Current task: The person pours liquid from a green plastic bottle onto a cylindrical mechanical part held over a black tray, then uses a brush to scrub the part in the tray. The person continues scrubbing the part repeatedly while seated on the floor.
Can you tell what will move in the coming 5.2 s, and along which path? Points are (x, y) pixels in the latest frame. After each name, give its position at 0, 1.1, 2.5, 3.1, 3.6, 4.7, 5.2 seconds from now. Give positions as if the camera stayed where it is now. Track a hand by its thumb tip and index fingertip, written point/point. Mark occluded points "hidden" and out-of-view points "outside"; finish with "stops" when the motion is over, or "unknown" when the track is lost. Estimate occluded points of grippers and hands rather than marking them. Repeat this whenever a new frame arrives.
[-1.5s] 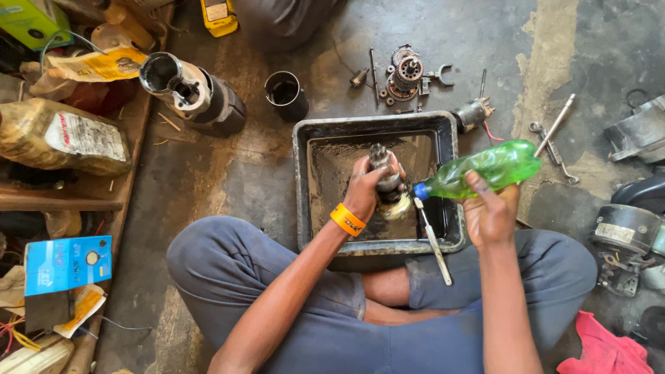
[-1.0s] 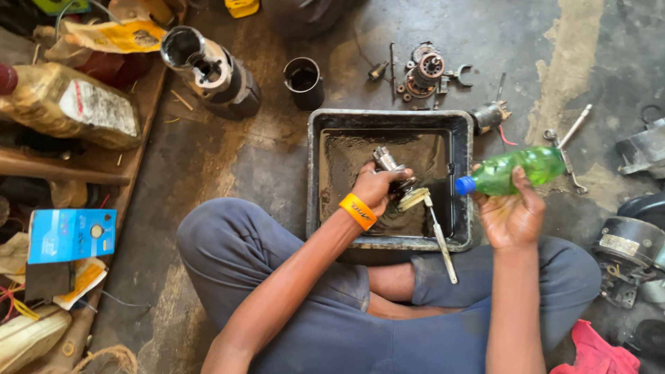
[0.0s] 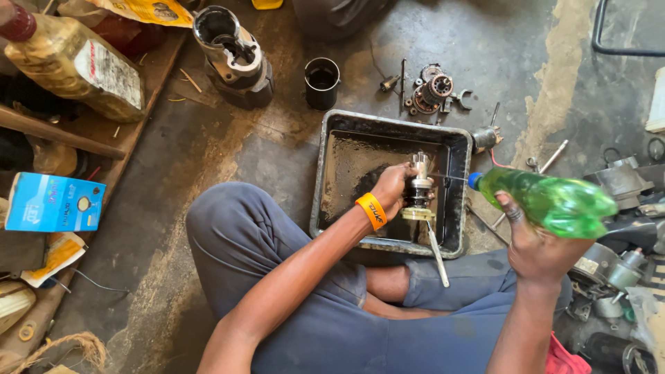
green plastic bottle with blue cap: (540, 201) (551, 197) (485, 219) (470, 222) (549, 239) (545, 221) (543, 217)
cylindrical metal starter drive with cream gear ring: (419, 187) (426, 196) (418, 179) (429, 181) (435, 179) (421, 177) (424, 177)
left hand: (416, 172)/(420, 172) (434, 189)/(422, 173) (437, 170)/(429, 168) (449, 186)/(439, 176) (454, 190)/(446, 169) (431, 166)/(427, 163) (436, 175)/(426, 162)
right hand: (506, 198)/(536, 192) (516, 201)/(545, 190) (501, 221)/(481, 207) (487, 222)/(468, 211) (521, 240)/(551, 225) (506, 213)/(538, 204) (506, 215)/(541, 204)

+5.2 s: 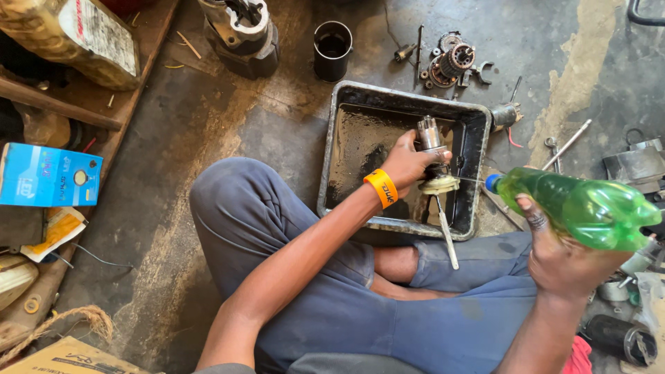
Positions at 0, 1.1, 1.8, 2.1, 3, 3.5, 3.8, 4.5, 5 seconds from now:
green plastic bottle with blue cap: (569, 206) (559, 217) (525, 211) (532, 200) (526, 185) (520, 181) (524, 182) (516, 181) (536, 208)
cylindrical metal starter drive with cream gear ring: (434, 157) (434, 171) (436, 169) (437, 168) (426, 163) (446, 134) (485, 164) (394, 155) (388, 168)
left hand: (447, 155)/(436, 141) (435, 144)/(437, 150) (433, 144)/(437, 148) (433, 143)/(435, 146) (432, 144)/(424, 151) (464, 150)/(443, 107) (487, 191)/(492, 137) (389, 139)/(393, 145) (381, 144)/(389, 153)
right hand: (529, 202)/(567, 192) (520, 208)/(575, 197) (497, 200)/(526, 187) (496, 193)/(520, 187) (511, 180)/(531, 172) (533, 181)/(519, 166) (534, 179)/(521, 166) (526, 183)/(515, 170) (514, 203)/(540, 191)

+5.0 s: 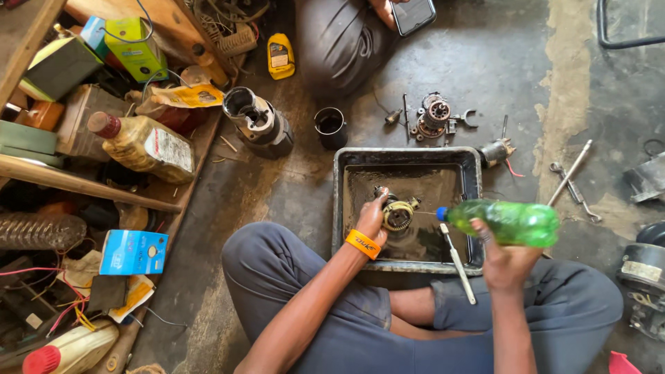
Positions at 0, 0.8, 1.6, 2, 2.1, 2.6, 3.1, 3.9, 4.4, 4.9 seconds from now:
green plastic bottle with blue cap: (501, 222) (478, 224) (466, 223) (461, 222) (463, 221) (468, 220) (491, 214) (538, 246) (472, 252) (463, 251)
cylindrical metal starter drive with cream gear ring: (394, 211) (388, 201) (392, 202) (396, 206) (398, 207) (399, 208) (398, 193) (418, 219) (429, 224) (429, 223)
left hand: (383, 192)/(392, 198) (390, 192)/(390, 192) (394, 193)/(390, 193) (396, 197)/(393, 196) (398, 198)/(394, 198) (400, 198)/(399, 198) (414, 203)/(396, 183) (406, 206)/(407, 202) (417, 211)/(429, 207) (418, 208)/(428, 204)
right hand: (478, 221)/(502, 207) (450, 221)/(461, 210) (440, 218)/(448, 209) (435, 217)/(445, 209) (435, 217)/(449, 208) (443, 216)/(458, 209) (497, 212)/(489, 202) (518, 248)/(546, 225) (440, 242)/(457, 228) (433, 243)/(453, 227)

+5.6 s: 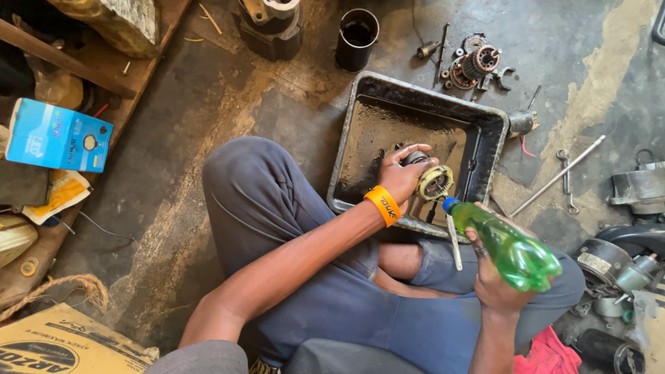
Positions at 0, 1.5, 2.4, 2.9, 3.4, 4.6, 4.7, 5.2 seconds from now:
green plastic bottle with blue cap: (503, 243) (506, 214) (549, 244) (515, 237) (512, 231) (514, 203) (509, 200) (514, 210)
cylindrical metal starter drive with cream gear ring: (428, 175) (428, 170) (437, 171) (443, 174) (442, 175) (441, 136) (440, 130) (420, 145)
left hand: (436, 163)/(431, 150) (441, 162)/(432, 151) (436, 157)/(431, 151) (439, 158)/(436, 154) (439, 158)/(436, 154) (449, 163)/(458, 128) (446, 164)/(465, 131) (427, 143)/(411, 119)
right hand: (472, 229)/(498, 217) (475, 206)/(499, 199) (510, 227)/(540, 222) (482, 220)/(506, 216) (477, 218)/(505, 213) (521, 203)/(514, 189) (515, 203)/(507, 189) (522, 211)/(513, 194)

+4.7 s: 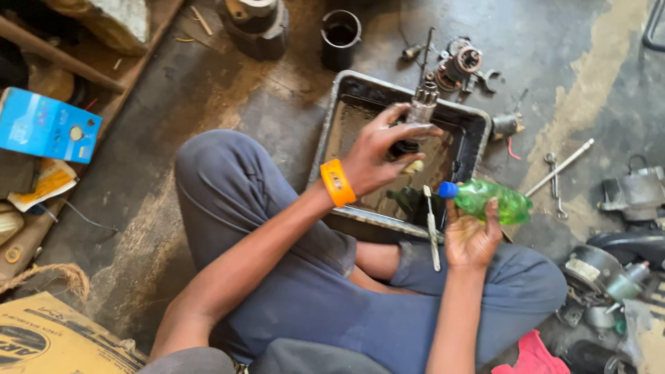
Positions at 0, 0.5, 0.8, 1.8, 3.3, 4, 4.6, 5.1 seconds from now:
green plastic bottle with blue cap: (488, 201) (492, 209) (528, 222) (524, 229) (514, 226) (519, 226) (535, 224) (554, 220)
cylindrical metal starter drive with cream gear ring: (416, 127) (399, 143) (408, 163) (412, 160) (413, 163) (415, 164) (413, 173) (415, 175)
left hand: (422, 161)/(438, 128) (406, 141)/(391, 118) (405, 140)/(418, 140) (422, 168)/(414, 134) (428, 169)/(417, 133) (427, 160)/(413, 134) (415, 149)/(417, 159) (416, 170)/(426, 150)
right hand: (494, 204)/(487, 191) (500, 210)/(492, 194) (501, 218)/(555, 211) (485, 224)/(511, 213) (492, 222)/(503, 211) (477, 218)/(513, 203) (496, 222)/(535, 207) (515, 210)/(545, 200)

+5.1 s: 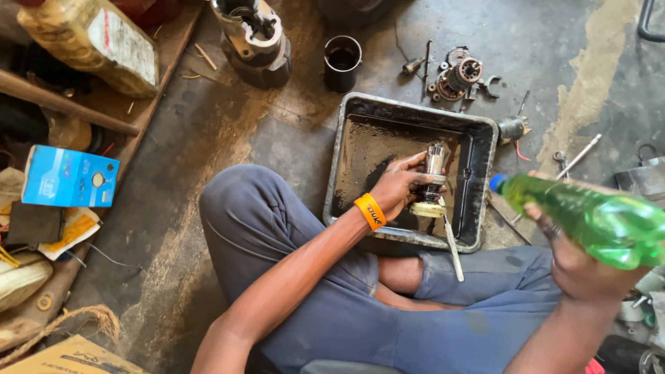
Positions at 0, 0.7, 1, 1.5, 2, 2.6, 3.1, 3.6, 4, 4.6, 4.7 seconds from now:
green plastic bottle with blue cap: (582, 217) (583, 209) (572, 212) (575, 229) (564, 250) (557, 242) (512, 193) (516, 192) (587, 208) (589, 231) (584, 234)
cylindrical metal starter drive with cream gear ring: (431, 182) (423, 190) (408, 195) (411, 193) (405, 189) (403, 182) (423, 173) (441, 174) (427, 181) stops
left hand: (432, 178)/(439, 156) (437, 196)/(428, 164) (409, 179)/(415, 172) (410, 170)/(410, 182) (399, 166)/(403, 173) (399, 163)/(388, 160) (434, 180)/(420, 145) (437, 187)/(447, 157) (425, 197)/(433, 164) (425, 196)/(438, 169) (436, 188)/(426, 167)
right hand: (540, 210)/(569, 197) (545, 210)/(569, 204) (535, 215)/(575, 208) (540, 224)/(568, 216) (526, 242)/(549, 221) (515, 236)/(540, 220) (520, 194)/(509, 181) (528, 189)/(513, 178) (559, 206)/(585, 196) (556, 221)/(578, 208) (546, 223)/(573, 212)

